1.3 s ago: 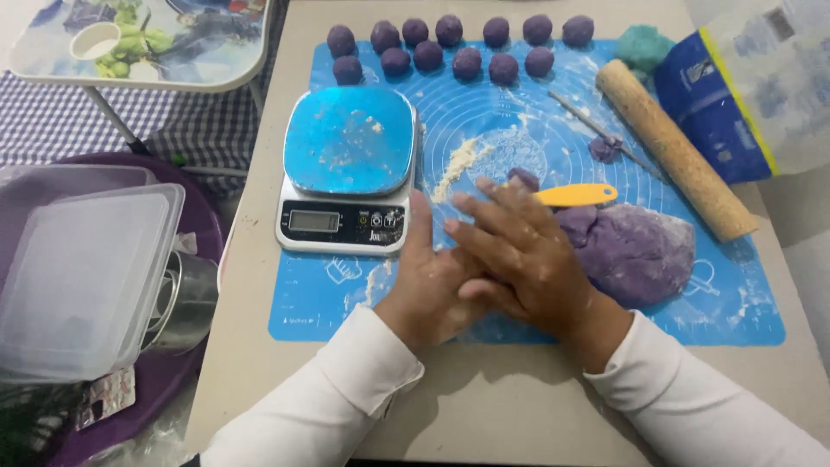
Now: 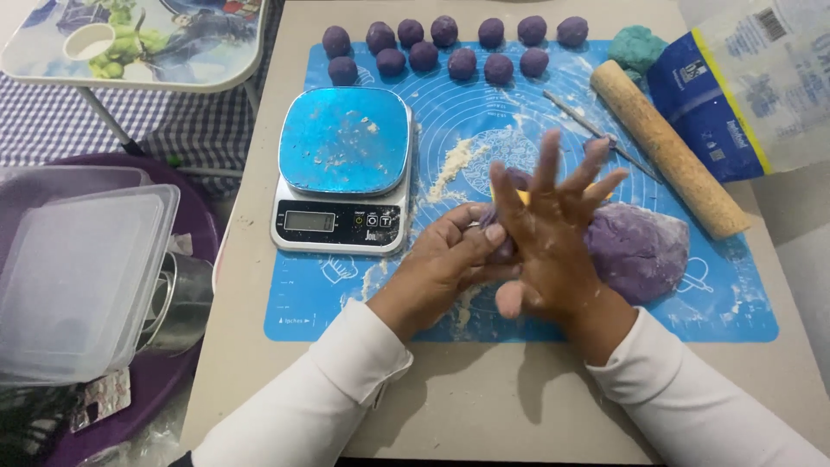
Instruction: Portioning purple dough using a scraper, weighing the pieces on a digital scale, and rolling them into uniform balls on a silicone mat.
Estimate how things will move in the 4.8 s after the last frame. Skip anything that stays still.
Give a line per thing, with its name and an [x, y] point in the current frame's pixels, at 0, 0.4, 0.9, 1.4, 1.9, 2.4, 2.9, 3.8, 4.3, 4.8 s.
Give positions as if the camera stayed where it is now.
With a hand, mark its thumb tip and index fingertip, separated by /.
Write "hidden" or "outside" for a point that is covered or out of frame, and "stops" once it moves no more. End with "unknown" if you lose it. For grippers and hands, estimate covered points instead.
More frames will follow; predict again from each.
small piece of purple dough: [498, 233] [513, 246] [491, 227] [482, 235] [492, 230] [502, 227] [508, 233] [481, 212] [489, 209] [467, 206]
left hand: [501, 229]/[511, 213] [506, 231]/[533, 226] [490, 232]/[507, 206] [482, 221]/[504, 200] [493, 229]/[515, 218] [497, 236]/[516, 190] [513, 238]/[518, 216] [480, 214]/[485, 198] [484, 220]/[491, 179] [463, 205]/[473, 177]
right hand: [512, 322]/[503, 169] [537, 339]/[607, 176] [492, 369]/[545, 212] [481, 237]/[481, 208] [504, 232]/[486, 204] [519, 207]/[510, 201] [526, 207]/[509, 207] [498, 220]/[490, 193] [493, 217]/[490, 179] [487, 228]/[471, 182]

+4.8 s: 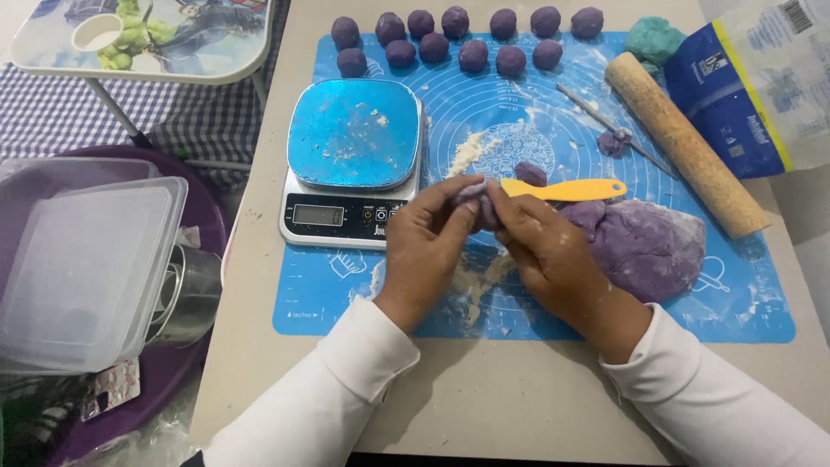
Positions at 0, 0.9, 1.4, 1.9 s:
small piece of purple dough: [480, 205] [489, 218] [507, 219] [491, 207]
left hand: [476, 204]/[486, 175] [476, 206]/[504, 179] [490, 226]/[515, 179] [485, 207]/[488, 177]
right hand: [499, 227]/[484, 180] [510, 216]/[503, 174] [511, 216]/[503, 193] [503, 219]/[499, 180]

